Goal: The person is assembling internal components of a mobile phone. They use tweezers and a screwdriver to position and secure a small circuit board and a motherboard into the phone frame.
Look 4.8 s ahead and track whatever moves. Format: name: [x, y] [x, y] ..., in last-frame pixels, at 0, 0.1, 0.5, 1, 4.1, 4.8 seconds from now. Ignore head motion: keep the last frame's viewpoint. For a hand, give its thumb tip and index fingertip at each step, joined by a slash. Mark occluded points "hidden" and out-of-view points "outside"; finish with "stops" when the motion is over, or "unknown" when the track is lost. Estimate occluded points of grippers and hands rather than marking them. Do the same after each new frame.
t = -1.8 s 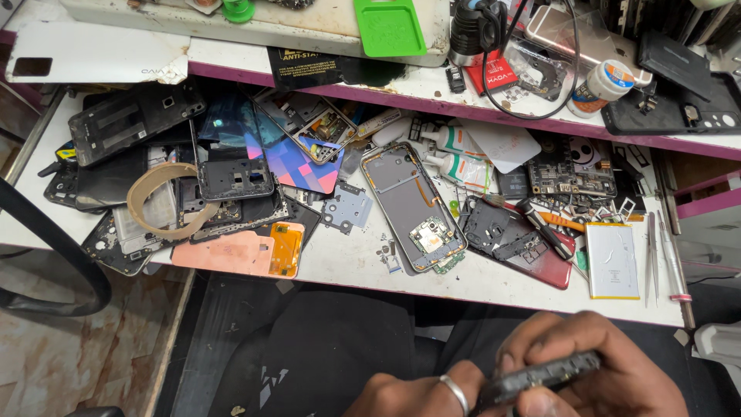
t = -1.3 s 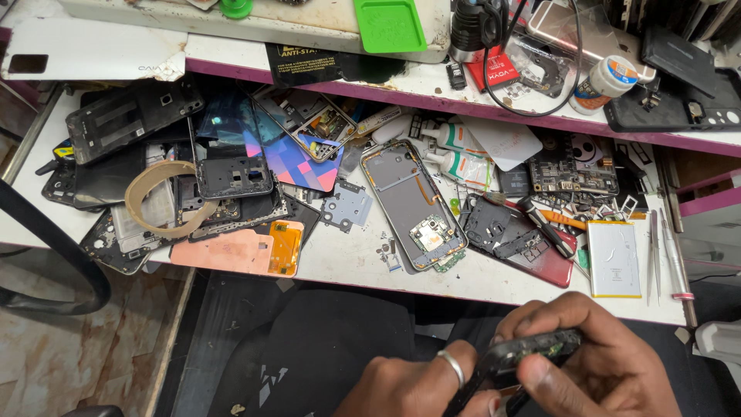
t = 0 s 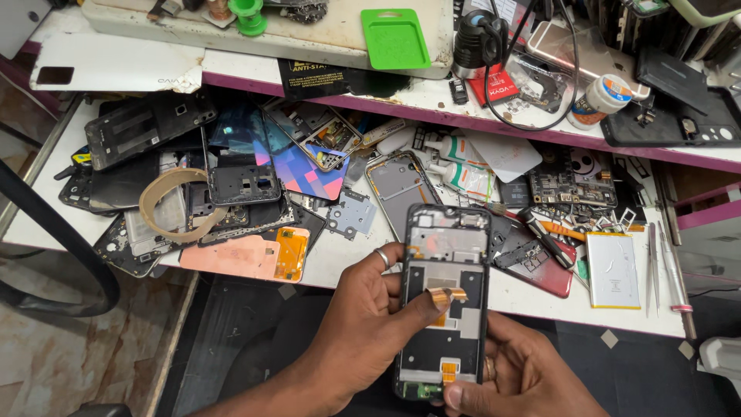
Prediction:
black phone chassis with orange flex cables: [443, 303] [440, 307] [411, 314] [470, 367] [464, 345] [453, 355]
green motherboard with metal shields: [435, 247] [435, 247] [435, 247] [435, 247] [569, 273] [464, 312]
left hand: [445, 303]/[440, 264] [447, 304]/[445, 272] [438, 311]/[451, 286] [465, 384]/[493, 331] [463, 325]/[512, 342] [423, 289]/[477, 294]
right hand: [452, 387]/[448, 320] [453, 392]/[445, 322] [468, 386]/[466, 374] [518, 267]/[518, 262] [587, 320]/[544, 286] [487, 360]/[489, 287]

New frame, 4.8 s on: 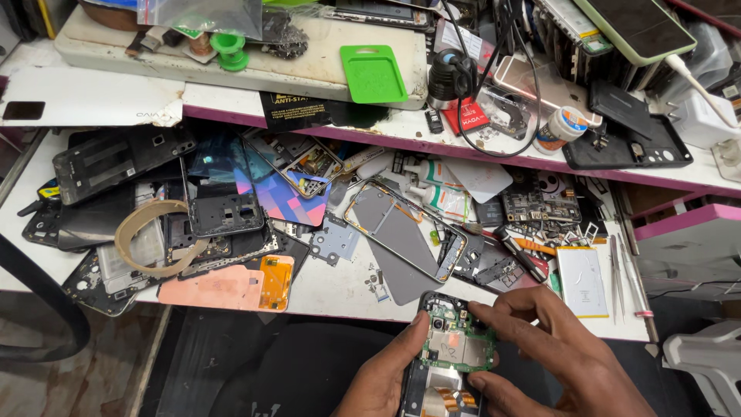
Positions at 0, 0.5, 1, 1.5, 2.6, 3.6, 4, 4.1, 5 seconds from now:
black phone chassis with orange flex cables: [447, 380] [450, 373] [451, 387] [452, 389] [449, 396] stops
green motherboard with metal shields: [459, 338] [497, 303] [460, 336] [460, 337] [455, 347] [454, 346] [456, 354] [467, 346] [473, 334]
left hand: [414, 316]/[465, 317] [407, 309]/[487, 330] [410, 318]/[466, 318] [410, 321]/[459, 321] [449, 356]/[482, 369] [457, 377]/[470, 367] [391, 314]/[471, 337] [392, 314]/[478, 340] [405, 312]/[484, 348]
right hand: [479, 382]/[476, 310] [511, 352]/[508, 282] [480, 375]/[480, 306] [483, 383]/[482, 308] [517, 349]/[491, 321] [479, 383]/[490, 319] [490, 373]/[495, 336] [511, 360]/[509, 326] [513, 348]/[516, 320]

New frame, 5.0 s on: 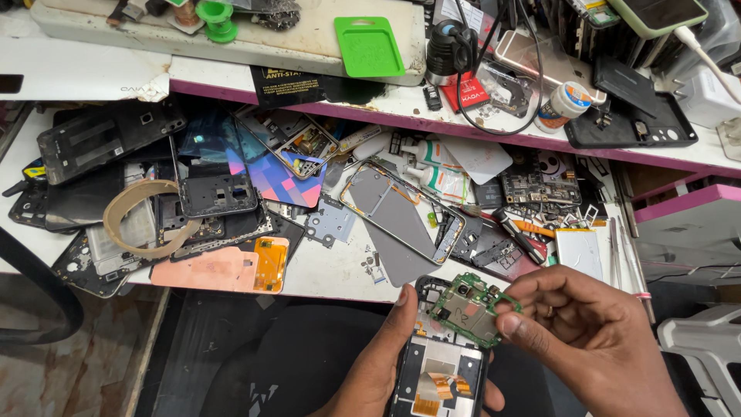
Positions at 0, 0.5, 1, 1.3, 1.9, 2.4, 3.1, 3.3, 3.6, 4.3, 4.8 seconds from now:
black phone chassis with orange flex cables: [442, 371] [444, 370] [445, 370] [444, 370] [445, 371] [443, 371] [444, 373] [447, 374] [448, 379] [443, 388] [438, 383]
green motherboard with metal shields: [470, 310] [462, 314] [461, 315] [461, 312] [459, 316] [456, 318] [455, 327] [460, 330] [463, 340] [451, 344] [445, 336]
left hand: [401, 289]/[481, 324] [408, 293]/[482, 326] [408, 294]/[481, 340] [408, 293]/[481, 339] [407, 291]/[481, 337] [402, 290]/[480, 330] [441, 324]/[472, 355] [443, 329]/[452, 363] [454, 344]/[461, 360] [452, 338]/[472, 336] [446, 325]/[467, 336]
right hand: [511, 325]/[514, 297] [502, 325]/[504, 298] [500, 323]/[503, 303] [503, 320]/[506, 301] [501, 327]/[504, 302] [494, 331]/[498, 300] [487, 338]/[499, 300] [496, 339]/[494, 303] [508, 346]/[501, 322] [497, 337]/[488, 325] [509, 320]/[484, 315]

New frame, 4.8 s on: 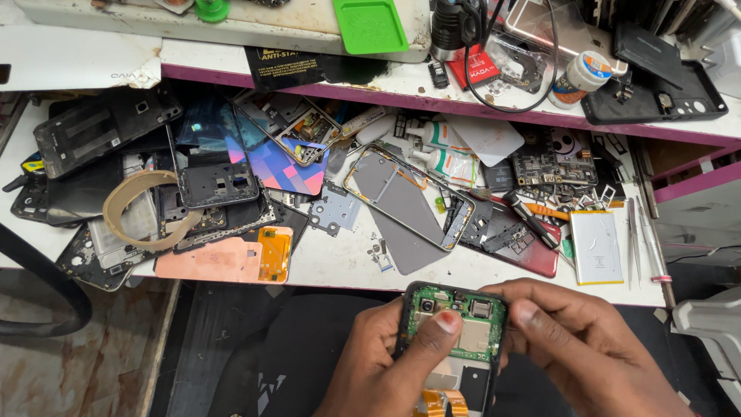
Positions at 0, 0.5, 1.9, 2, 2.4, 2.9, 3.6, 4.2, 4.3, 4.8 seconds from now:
black phone chassis with orange flex cables: [447, 374] [443, 368] [447, 369] [447, 369] [449, 371] [450, 371] [444, 367] [455, 368] [458, 365] [464, 357]
green motherboard with metal shields: [454, 326] [451, 318] [461, 330] [462, 330] [463, 333] [463, 333] [455, 325] [464, 320] [467, 315] [477, 311]
left hand: [454, 317]/[477, 326] [450, 312]/[464, 325] [460, 334]/[460, 314] [461, 335]/[461, 314] [464, 338]/[463, 310] [465, 335]/[462, 312] [456, 326]/[455, 312] [463, 323]/[478, 324] [469, 333]/[478, 318] [461, 333]/[466, 312]
right hand: [522, 308]/[496, 303] [504, 347]/[481, 292] [507, 345]/[482, 297] [507, 344]/[481, 299] [503, 349]/[482, 300] [502, 347]/[480, 298] [495, 350]/[476, 290] [499, 334]/[492, 291] [507, 330]/[495, 287] [509, 324]/[501, 283]

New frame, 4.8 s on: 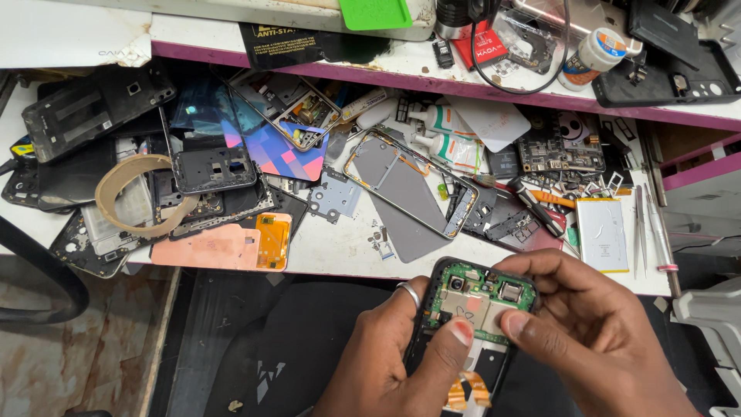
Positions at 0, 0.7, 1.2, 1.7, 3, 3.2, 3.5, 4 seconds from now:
black phone chassis with orange flex cables: [468, 351] [485, 350] [487, 351] [485, 350] [477, 360] [476, 360] [478, 356] [485, 355]
green motherboard with metal shields: [482, 303] [498, 299] [501, 300] [500, 302] [488, 317] [486, 317] [489, 311] [495, 308]
left hand: [466, 328]/[471, 305] [480, 365]/[498, 294] [481, 336]/[495, 300] [477, 333]/[493, 303] [466, 344]/[486, 303] [465, 350]/[485, 304] [466, 353]/[485, 302] [475, 340]/[488, 291]
right hand: [515, 317]/[507, 274] [526, 307]/[516, 266] [525, 314]/[515, 270] [522, 321]/[518, 272] [501, 333]/[508, 282] [502, 332]/[505, 281] [506, 325]/[503, 278] [512, 323]/[509, 273]

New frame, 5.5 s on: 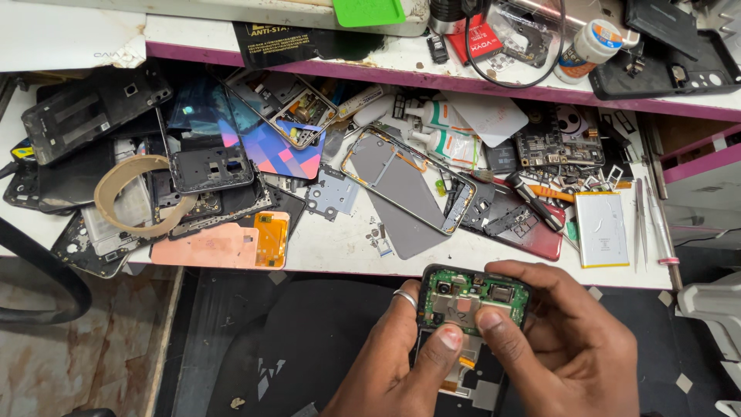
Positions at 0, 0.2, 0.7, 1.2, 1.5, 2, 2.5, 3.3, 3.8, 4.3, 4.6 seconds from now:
black phone chassis with orange flex cables: [465, 351] [458, 349] [455, 336] [460, 341] [461, 342] [460, 345] [458, 347] [462, 344] [462, 346] [453, 346] [453, 339]
green motherboard with metal shields: [472, 303] [464, 299] [454, 280] [467, 293] [468, 294] [467, 297] [467, 300] [468, 291] [468, 294] [458, 293] [462, 288]
left hand: [450, 325]/[447, 276] [450, 322]/[447, 275] [445, 308]/[451, 271] [453, 318]/[448, 274] [455, 319]/[447, 273] [453, 330]/[435, 278] [451, 337]/[433, 284] [462, 326]/[446, 259] [466, 325]/[453, 261] [459, 326]/[457, 277] [458, 324]/[444, 281]
right hand: [487, 316]/[492, 273] [482, 310]/[485, 265] [472, 321]/[488, 233] [476, 320]/[485, 244] [475, 319]/[484, 245] [477, 319]/[483, 248] [472, 325]/[482, 247] [500, 323]/[496, 237] [499, 320]/[502, 241] [492, 324]/[502, 248] [491, 326]/[510, 258]

